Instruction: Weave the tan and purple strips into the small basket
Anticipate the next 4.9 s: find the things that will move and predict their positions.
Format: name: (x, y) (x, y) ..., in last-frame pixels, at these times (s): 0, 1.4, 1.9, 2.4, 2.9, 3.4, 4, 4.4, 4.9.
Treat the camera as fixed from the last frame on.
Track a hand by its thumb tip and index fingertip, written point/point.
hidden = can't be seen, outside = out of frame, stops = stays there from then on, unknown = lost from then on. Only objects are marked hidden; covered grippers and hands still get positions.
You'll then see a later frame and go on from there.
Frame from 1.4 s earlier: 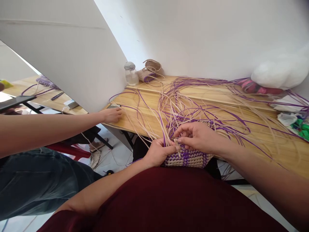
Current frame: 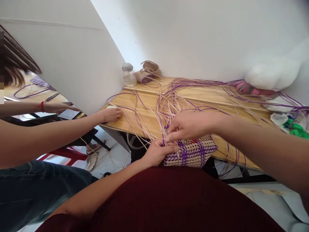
tan weaving strip: hidden (176, 148) (179, 156) (178, 157) (180, 156) (184, 156) (181, 130) (177, 131) (213, 103)
left hand: (180, 148)/(175, 150) (175, 149)/(175, 149) (174, 151)/(172, 152) (177, 149)/(174, 152) (178, 149)/(176, 151) (177, 145)/(176, 146) (181, 148)/(177, 150) (179, 158)/(177, 143) (177, 149)/(174, 147)
right hand: (167, 133)/(170, 133) (181, 159)/(179, 158) (185, 162)/(188, 167) (181, 163)/(185, 170) (183, 163)/(187, 169) (179, 138)/(181, 144) (182, 114)/(183, 117) (180, 124)/(185, 129) (206, 110)/(211, 117)

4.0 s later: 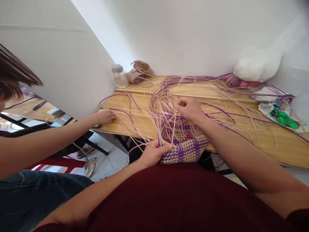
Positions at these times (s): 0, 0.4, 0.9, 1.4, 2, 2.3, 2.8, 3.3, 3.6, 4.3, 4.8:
tan weaving strip: (174, 128) (169, 129) (203, 99) hidden hidden hidden (173, 134) (180, 151) (186, 166) stops
left hand: (173, 145)/(170, 148) (172, 155)/(170, 141) (169, 147)/(167, 145) (168, 148)/(168, 143) (168, 149)/(167, 144) (169, 149)/(167, 145) (170, 149)/(170, 150) (173, 145)/(172, 146) (174, 146)/(171, 144) (174, 146)/(171, 145) (172, 147)/(168, 142)
right hand: (173, 112)/(175, 115) (171, 122)/(176, 127) (197, 106)/(202, 113) (167, 139)/(164, 137) (170, 135)/(165, 131) (170, 135)/(162, 129) (178, 127)/(170, 124) (171, 149)/(163, 141) (174, 141)/(165, 139) (175, 145)/(177, 150) (174, 139)/(176, 143)

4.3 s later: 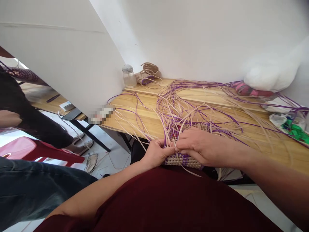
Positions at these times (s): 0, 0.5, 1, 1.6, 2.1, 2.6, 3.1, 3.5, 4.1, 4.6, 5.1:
right hand: (182, 148)/(183, 154) (181, 143)/(183, 146) (178, 146)/(186, 153) (181, 149)/(190, 157) (187, 158)/(188, 163) (182, 161)/(179, 158) (186, 140)/(189, 147) (180, 141)/(188, 146) (183, 137)/(184, 139) (180, 148)/(181, 151) (181, 146)/(175, 145)

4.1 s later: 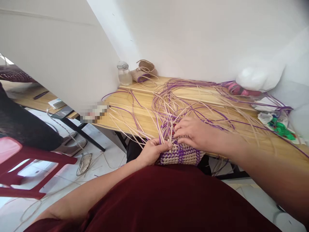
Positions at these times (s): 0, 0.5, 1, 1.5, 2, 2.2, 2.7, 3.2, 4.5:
tan weaving strip: hidden hidden hidden hidden hidden (160, 136) (153, 81) (174, 42) (166, 176)
right hand: (178, 135)/(180, 137) (176, 146)/(176, 149) (176, 144)/(170, 143) (168, 141)/(168, 145) (162, 144)/(163, 147) (155, 127)/(152, 135) (158, 101)/(148, 110) (151, 95)/(148, 105) (176, 159)/(174, 158)

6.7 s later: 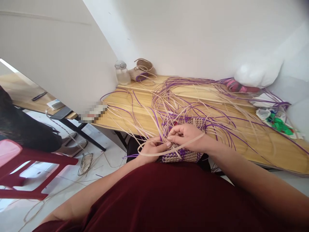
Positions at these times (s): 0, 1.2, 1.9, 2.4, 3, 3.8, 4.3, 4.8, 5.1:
tan weaving strip: (173, 150) (173, 98) hidden hidden hidden hidden (181, 167) (175, 163) (181, 166)
left hand: (172, 144)/(173, 144) (171, 152)/(171, 146) (170, 149)/(170, 145) (170, 148)/(167, 146) (171, 145)/(165, 142) (171, 145)/(170, 147) (172, 143)/(169, 144) (172, 143)/(171, 143) (169, 141)/(169, 141)
right hand: (169, 137)/(172, 141) (197, 90)/(183, 102) (161, 133)/(160, 134) (160, 133)/(158, 135) (170, 131)/(163, 130) (177, 144)/(167, 145) (173, 140)/(165, 140) (164, 131)/(158, 137) (174, 131)/(173, 136)

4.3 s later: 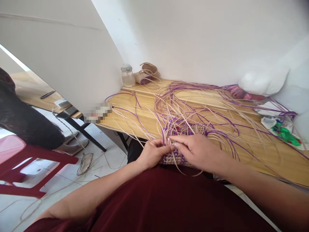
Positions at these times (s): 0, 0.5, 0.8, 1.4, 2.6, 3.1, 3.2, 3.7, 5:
tan weaving strip: (183, 173) (178, 168) (184, 172) (183, 170) (182, 167) (175, 160) (175, 159) hidden hidden
right hand: (176, 145)/(168, 145) (167, 136)/(161, 141) (178, 136)/(176, 140) (175, 137)/(176, 141) (175, 149)/(181, 153) (179, 167)/(185, 167) (181, 162)/(184, 165) (172, 142)/(172, 145) (177, 144)/(169, 145)

